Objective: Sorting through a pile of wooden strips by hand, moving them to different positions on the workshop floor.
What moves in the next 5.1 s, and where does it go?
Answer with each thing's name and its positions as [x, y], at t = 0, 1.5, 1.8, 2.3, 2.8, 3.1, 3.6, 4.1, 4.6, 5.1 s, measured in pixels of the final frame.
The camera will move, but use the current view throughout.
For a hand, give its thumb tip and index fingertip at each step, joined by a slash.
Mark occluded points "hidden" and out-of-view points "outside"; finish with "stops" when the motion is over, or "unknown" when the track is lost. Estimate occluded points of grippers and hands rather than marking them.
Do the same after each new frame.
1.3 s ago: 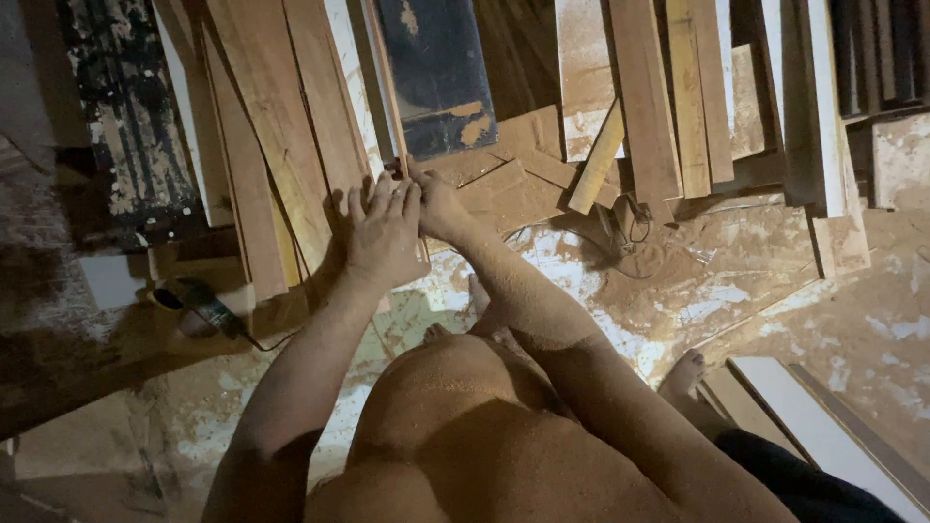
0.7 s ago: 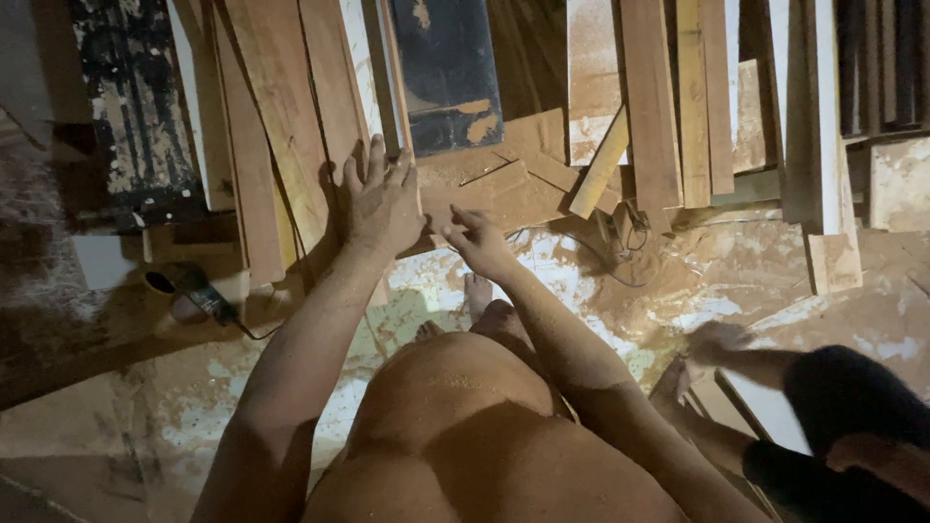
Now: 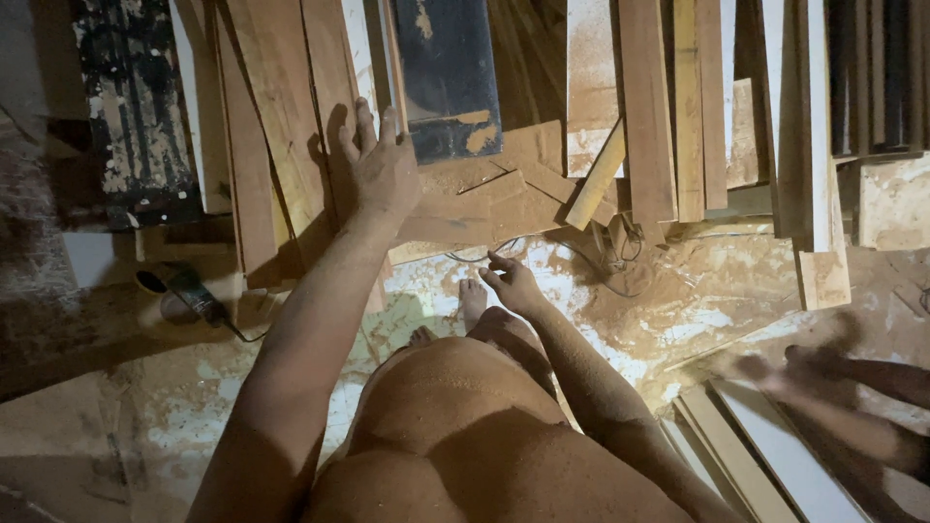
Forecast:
reddish-brown wooden strip: [391, 62] [389, 35] [388, 33] [384, 7] outside outside outside [379, 7] [379, 41] [375, 109]
left hand: [409, 162]/[408, 142] [394, 117]/[399, 94] [403, 132]/[398, 97] [402, 119]/[408, 99] [410, 121]/[406, 94] [410, 130]/[415, 105] [411, 160]/[411, 136] [400, 144]/[409, 114] [408, 157]/[412, 142] [427, 246]/[423, 245]
right hand: [476, 268]/[489, 254] [503, 277]/[511, 267] [445, 200]/[444, 173] [400, 119]/[391, 103] [410, 117]/[404, 100] [406, 127]/[402, 129] [406, 164]/[402, 164] [401, 162]/[407, 154] [415, 194]/[415, 179] [429, 286]/[434, 280]

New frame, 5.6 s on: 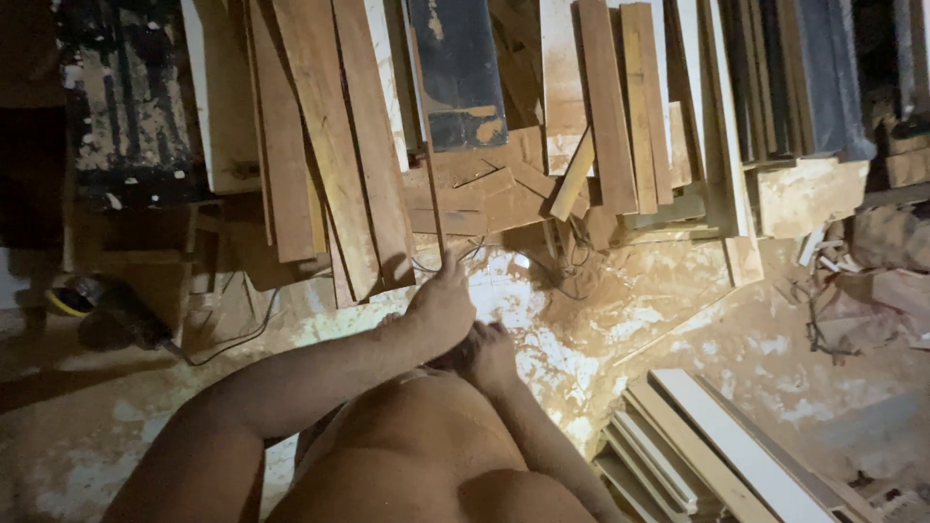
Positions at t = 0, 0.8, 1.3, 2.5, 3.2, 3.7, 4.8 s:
reddish-brown wooden strip: [432, 167] [460, 206] [371, 135] [387, 152] stops
brown wooden strip: [606, 106] [606, 106] [606, 106] [606, 106] [537, 163] [463, 223] [425, 172]
left hand: [462, 306]/[453, 306] [488, 308]/[483, 293] [411, 271]/[371, 228] [470, 380]/[462, 354] [427, 400]/[417, 404] [387, 440]/[367, 424] [385, 411]/[364, 398]
right hand: [456, 347]/[461, 343] [508, 383]/[506, 353] [420, 285]/[410, 272] [599, 187]/[625, 182] [550, 276]/[544, 288] [481, 334]/[473, 302] [437, 269]/[436, 242]

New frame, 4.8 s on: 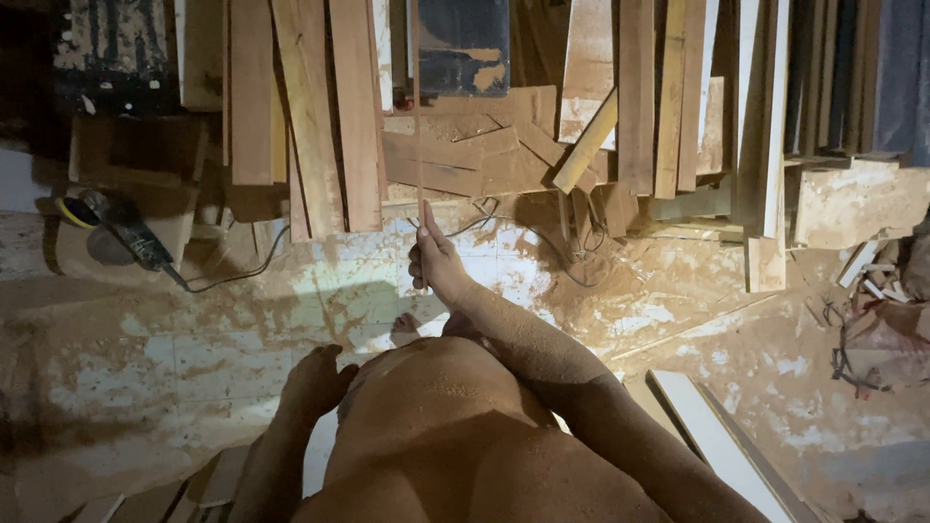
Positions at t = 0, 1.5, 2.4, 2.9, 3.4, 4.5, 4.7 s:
brown wooden strip: [418, 123] [422, 21] outside outside outside outside outside
left hand: [355, 366]/[339, 351] [421, 249]/[410, 216] [418, 162]/[418, 90] [418, 134]/[422, 83] [410, 114]/[421, 70] [408, 75]/[418, 29] [409, 61]/[419, 38]
right hand: [422, 229]/[427, 202] [419, 125]/[422, 105] [418, 86]/[417, 70] [424, 121]/[416, 104] [488, 212]/[488, 210] [509, 223]/[508, 220] [513, 226]/[513, 223]

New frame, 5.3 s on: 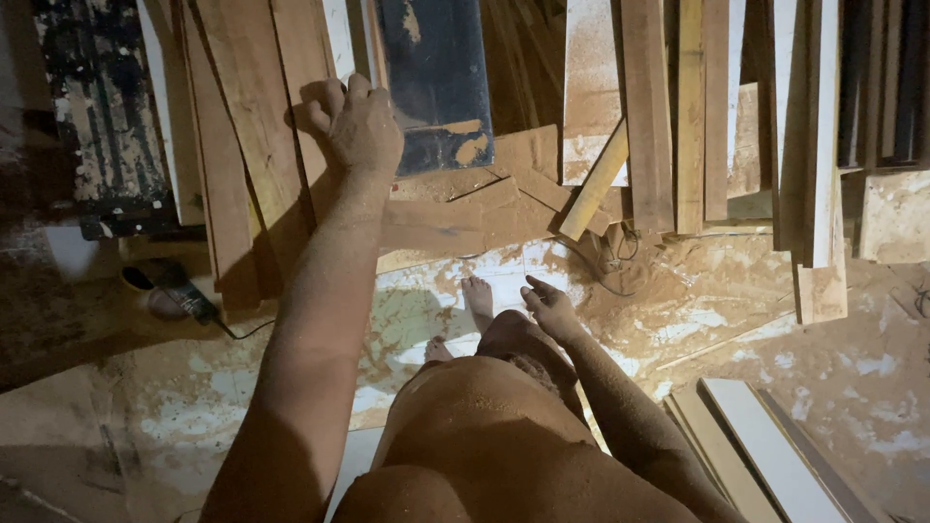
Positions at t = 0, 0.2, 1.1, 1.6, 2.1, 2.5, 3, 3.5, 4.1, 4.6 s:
brown wooden strip: [371, 46] [370, 38] [373, 34] [376, 76] [377, 78] [370, 50] [367, 51] [369, 77] [381, 134] [384, 220]
left hand: [379, 113]/[384, 100] [381, 109]/[386, 94] [387, 106]/[382, 87] [396, 156]/[388, 155] [399, 179]/[390, 173] [389, 188]/[388, 158] [403, 208]/[394, 186] [368, 364]/[355, 336] [365, 418]/[349, 395] [369, 441]/[358, 415]
right hand: [522, 287]/[526, 277] [528, 287]/[531, 277] [553, 307]/[556, 299] [537, 286]/[544, 274] [448, 215]/[447, 201] [389, 160]/[385, 160] [391, 178]/[386, 197] [388, 179]/[383, 183] [401, 238]/[405, 240] [401, 322]/[404, 328]

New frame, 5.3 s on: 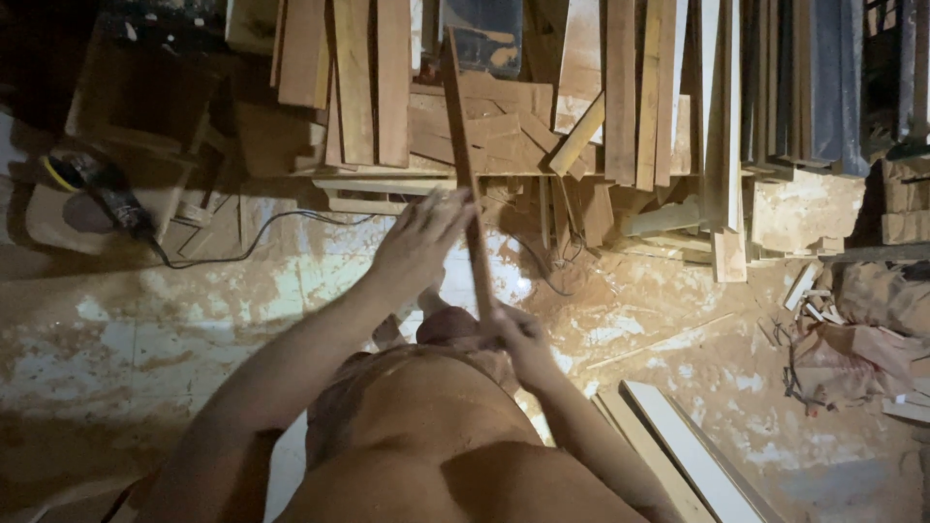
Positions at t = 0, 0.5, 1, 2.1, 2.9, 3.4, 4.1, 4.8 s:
brown wooden strip: [466, 182] [519, 145] [451, 140] [437, 78] [440, 34] [442, 8] outside outside
left hand: [446, 245]/[466, 215] [525, 203]/[515, 158] [477, 171]/[466, 161] [445, 229]/[424, 201] [437, 185]/[436, 151] [443, 145]/[438, 135] [444, 99]/[438, 93] [446, 66]/[440, 65]
right hand: [492, 312]/[481, 315] [525, 294]/[547, 246] [459, 251]/[454, 236] [437, 172]/[441, 146] [435, 101]/[431, 91] [440, 75]/[441, 60] [480, 229]/[479, 234] [506, 241]/[510, 245]

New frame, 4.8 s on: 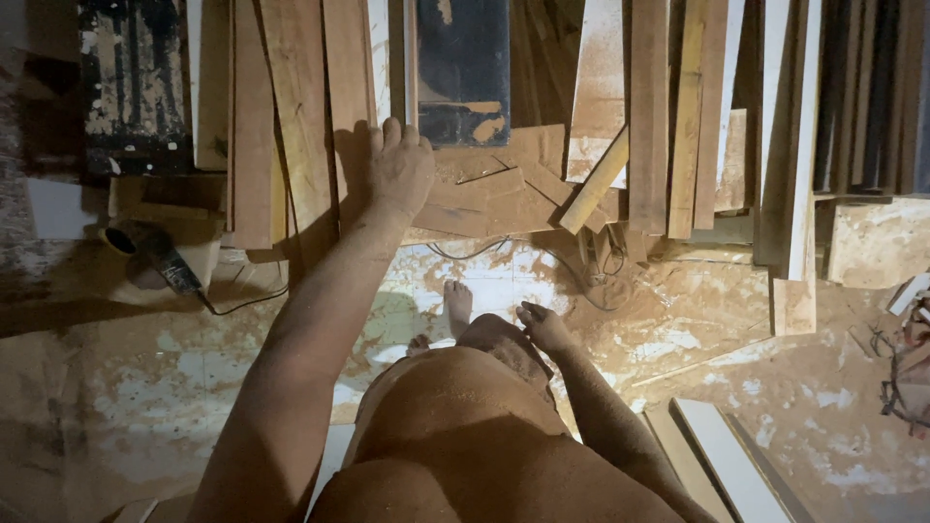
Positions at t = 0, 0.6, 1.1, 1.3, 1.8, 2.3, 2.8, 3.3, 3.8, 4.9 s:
brown wooden strip: [411, 64] [411, 46] [412, 33] [411, 29] [412, 22] [411, 18] [405, 16] [405, 11] [408, 4] outside
left hand: [424, 152]/[418, 150] [420, 126]/[418, 121] [416, 100]/[417, 97] [416, 94]/[418, 91] [407, 80]/[412, 80] [408, 76]/[411, 87] [403, 70]/[391, 61] [399, 68]/[405, 65] [404, 74]/[407, 79] [409, 67]/[413, 71]
right hand: [515, 306]/[523, 303] [524, 312]/[532, 312] [533, 316]/[536, 321] [536, 319]/[540, 323] [543, 324]/[549, 331] [546, 332]/[549, 340] [548, 332]/[552, 341] [552, 343]/[557, 349] [542, 321]/[544, 330] [414, 89]/[410, 66]

